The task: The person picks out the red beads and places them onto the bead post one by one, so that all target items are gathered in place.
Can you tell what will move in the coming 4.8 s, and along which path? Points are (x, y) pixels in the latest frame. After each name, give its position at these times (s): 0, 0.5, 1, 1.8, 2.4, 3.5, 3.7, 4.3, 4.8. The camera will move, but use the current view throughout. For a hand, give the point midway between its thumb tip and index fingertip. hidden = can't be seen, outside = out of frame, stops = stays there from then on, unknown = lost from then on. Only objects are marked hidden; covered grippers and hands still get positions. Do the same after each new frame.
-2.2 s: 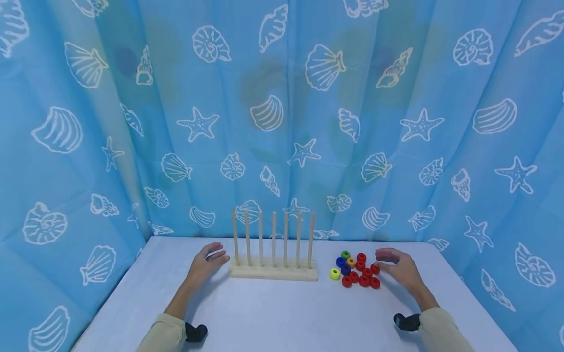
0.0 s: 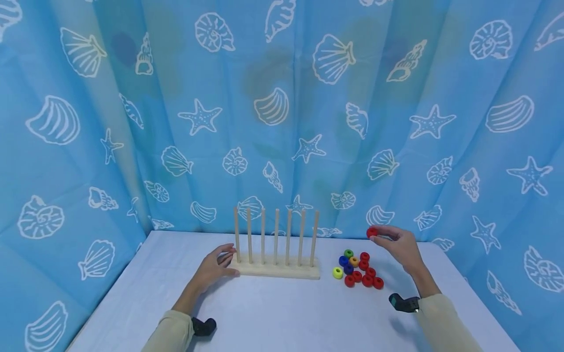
red bead: (371, 232) (353, 212) (329, 203) (318, 206) (315, 218) (311, 257) (311, 259) stops
right hand: (372, 230) (356, 210) (333, 202) (322, 205) (320, 215) (316, 252) stops

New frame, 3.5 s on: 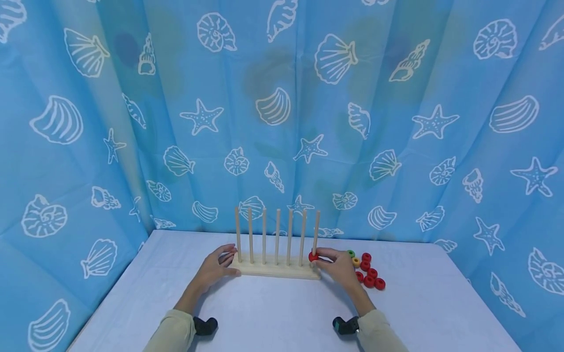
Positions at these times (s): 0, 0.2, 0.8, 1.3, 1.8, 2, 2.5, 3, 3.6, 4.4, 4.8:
red bead: (366, 257) (366, 257) (366, 257) (366, 257) (366, 257) (366, 257) (366, 256) (367, 254) (365, 253) (368, 243) (364, 232)
right hand: (317, 252) (317, 255) (316, 259) (317, 255) (350, 235) (359, 241) (368, 248) (369, 249) (365, 250) (367, 239) (363, 230)

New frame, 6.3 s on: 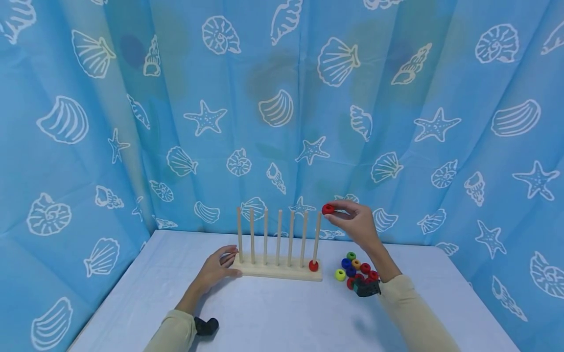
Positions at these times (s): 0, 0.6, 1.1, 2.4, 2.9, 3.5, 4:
red bead: (328, 209) (321, 209) (320, 215) (314, 253) (314, 259) stops
right hand: (330, 209) (324, 209) (322, 215) (318, 249) (318, 254) stops

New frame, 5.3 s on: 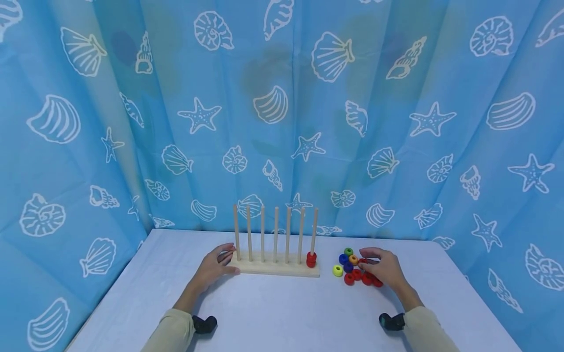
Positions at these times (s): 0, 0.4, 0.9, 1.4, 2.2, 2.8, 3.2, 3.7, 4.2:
red bead: (363, 262) (363, 261) (363, 260) (363, 248) (352, 226) (335, 209) (321, 204) (317, 204) (316, 209)
right hand: (361, 253) (361, 256) (362, 256) (363, 245) (352, 224) (337, 207) (324, 203) (320, 204) (319, 207)

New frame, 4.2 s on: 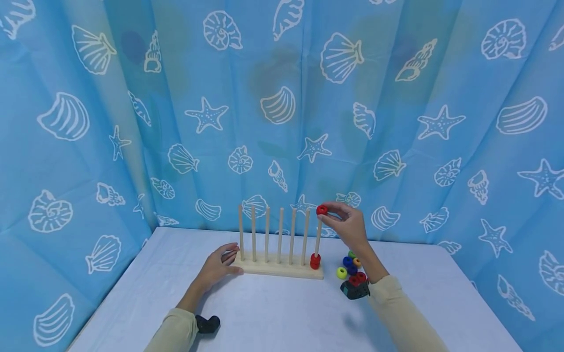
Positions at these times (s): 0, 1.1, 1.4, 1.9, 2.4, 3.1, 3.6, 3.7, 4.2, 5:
red bead: (322, 210) (318, 238) (317, 244) (317, 250) stops
right hand: (324, 209) (321, 234) (320, 239) (320, 245) (319, 246) (319, 248) (319, 249) (320, 249) (336, 242) (374, 255)

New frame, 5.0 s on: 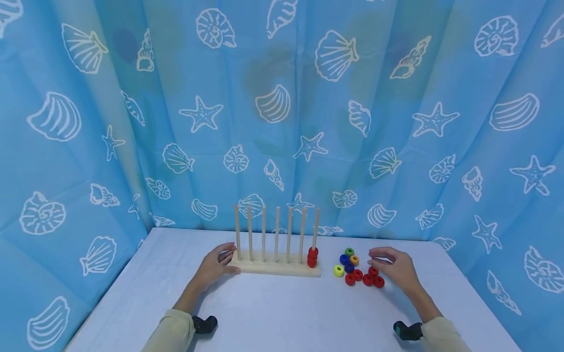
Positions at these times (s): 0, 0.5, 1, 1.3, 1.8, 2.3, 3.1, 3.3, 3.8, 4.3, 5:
red bead: (373, 271) (373, 270) (373, 269) (374, 262) (374, 255) (369, 253) (345, 253) (339, 254) (336, 252) (337, 250) (336, 245)
right hand: (370, 252) (371, 261) (370, 261) (372, 256) (371, 250) (367, 248) (344, 248) (339, 250) (336, 248) (337, 246) (336, 242)

